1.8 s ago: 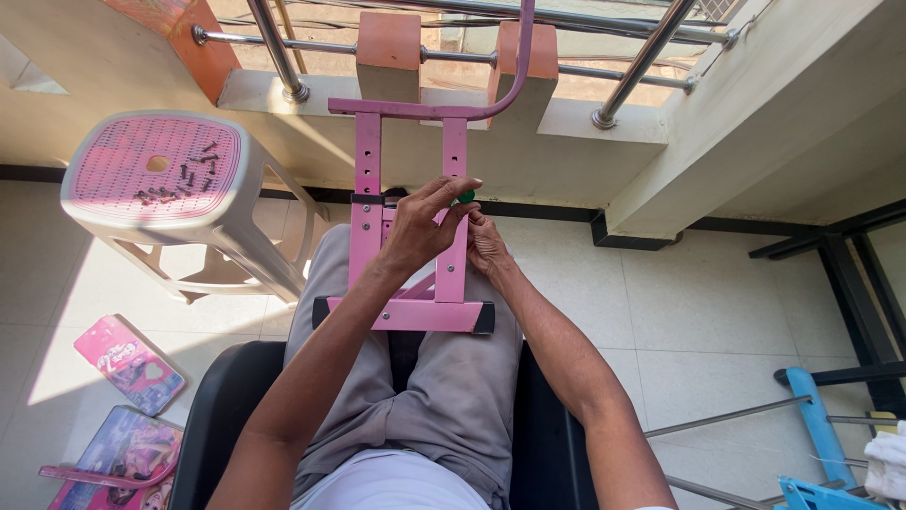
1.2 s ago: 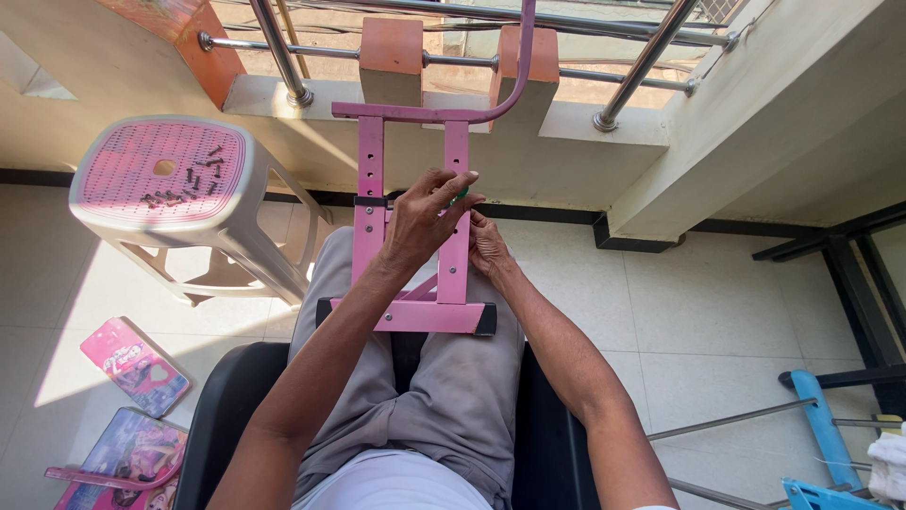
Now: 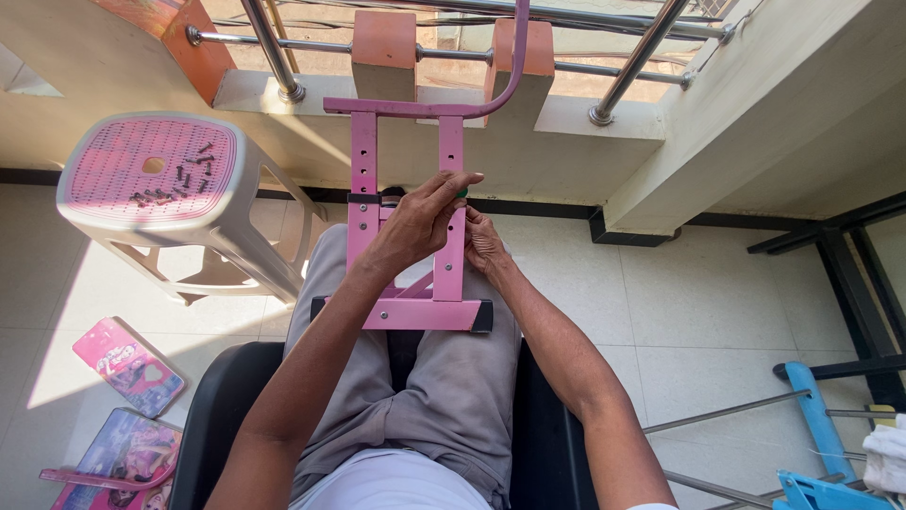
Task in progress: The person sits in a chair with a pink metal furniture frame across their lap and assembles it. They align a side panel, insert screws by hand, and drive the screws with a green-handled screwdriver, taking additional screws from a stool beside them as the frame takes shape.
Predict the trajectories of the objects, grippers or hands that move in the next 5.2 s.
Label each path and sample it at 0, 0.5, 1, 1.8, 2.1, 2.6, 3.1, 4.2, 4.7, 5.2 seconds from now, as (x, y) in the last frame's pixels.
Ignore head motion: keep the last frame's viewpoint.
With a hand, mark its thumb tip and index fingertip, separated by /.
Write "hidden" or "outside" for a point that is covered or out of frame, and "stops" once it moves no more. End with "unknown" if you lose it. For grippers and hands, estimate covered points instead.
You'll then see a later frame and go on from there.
green-handled screwdriver: (462, 193) (465, 195) (453, 187) (447, 189) (436, 180) (433, 205) (441, 215) (440, 214) (435, 209) (195, 151)
left hand: (460, 202)/(480, 174) (472, 206)/(477, 184) (471, 199)/(462, 171) (468, 205)/(457, 177) (458, 192)/(440, 162) (448, 205)/(446, 188) (450, 215)/(447, 204) (454, 216)/(445, 207) (454, 204)/(438, 202) (127, 103)/(158, 118)

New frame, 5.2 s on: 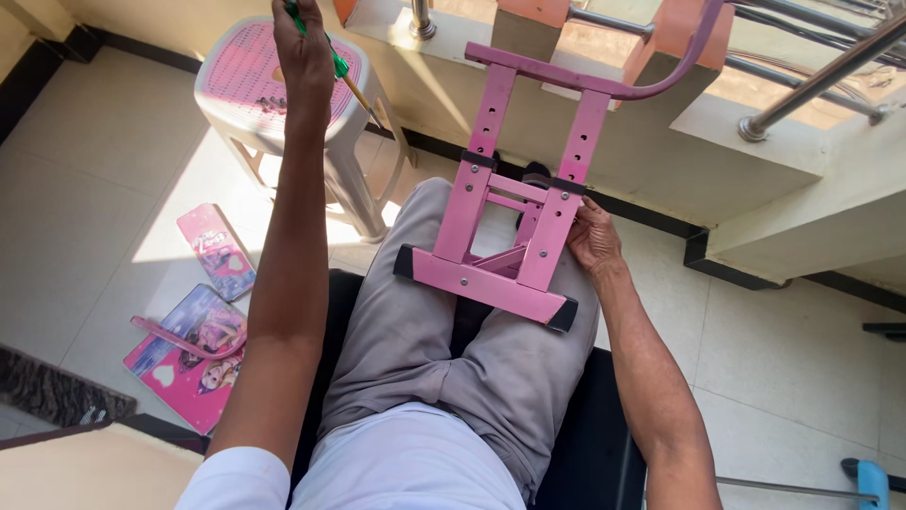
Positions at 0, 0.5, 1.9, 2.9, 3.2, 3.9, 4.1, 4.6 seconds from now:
green-handled screwdriver: (341, 71) (251, 93) (247, 86) stops
left hand: (292, 4)/(314, 27) (207, 99)/(223, 104) (241, 100)/(226, 104) (565, 206)/(565, 195) (567, 207)/(562, 198) (570, 205)/(563, 195) (568, 205)/(564, 192) (556, 204)/(567, 194)
right hand: (575, 205)/(573, 195) (576, 212)/(566, 208) (563, 213)/(557, 209) (591, 202)/(576, 201) (595, 198)/(575, 198) (590, 197)/(578, 197) stops

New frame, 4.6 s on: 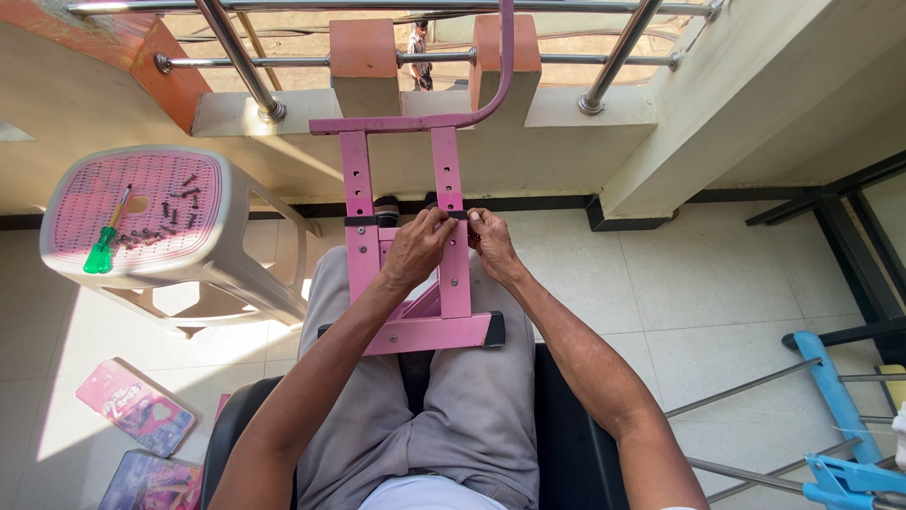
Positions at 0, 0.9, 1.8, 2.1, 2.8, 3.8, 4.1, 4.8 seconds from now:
small silver bolt: hidden hidden hidden (433, 208) (417, 269) stops
left hand: (446, 231)/(452, 219) (453, 232)/(445, 215) (443, 233)/(452, 214) (426, 204)/(428, 198) (398, 272)/(411, 264) (392, 274)/(402, 265) stops
right hand: (472, 212)/(464, 216) (471, 213)/(463, 219) (469, 213)/(462, 218) (468, 207)/(465, 204) (415, 263)/(411, 255) (418, 266)/(410, 256) stops

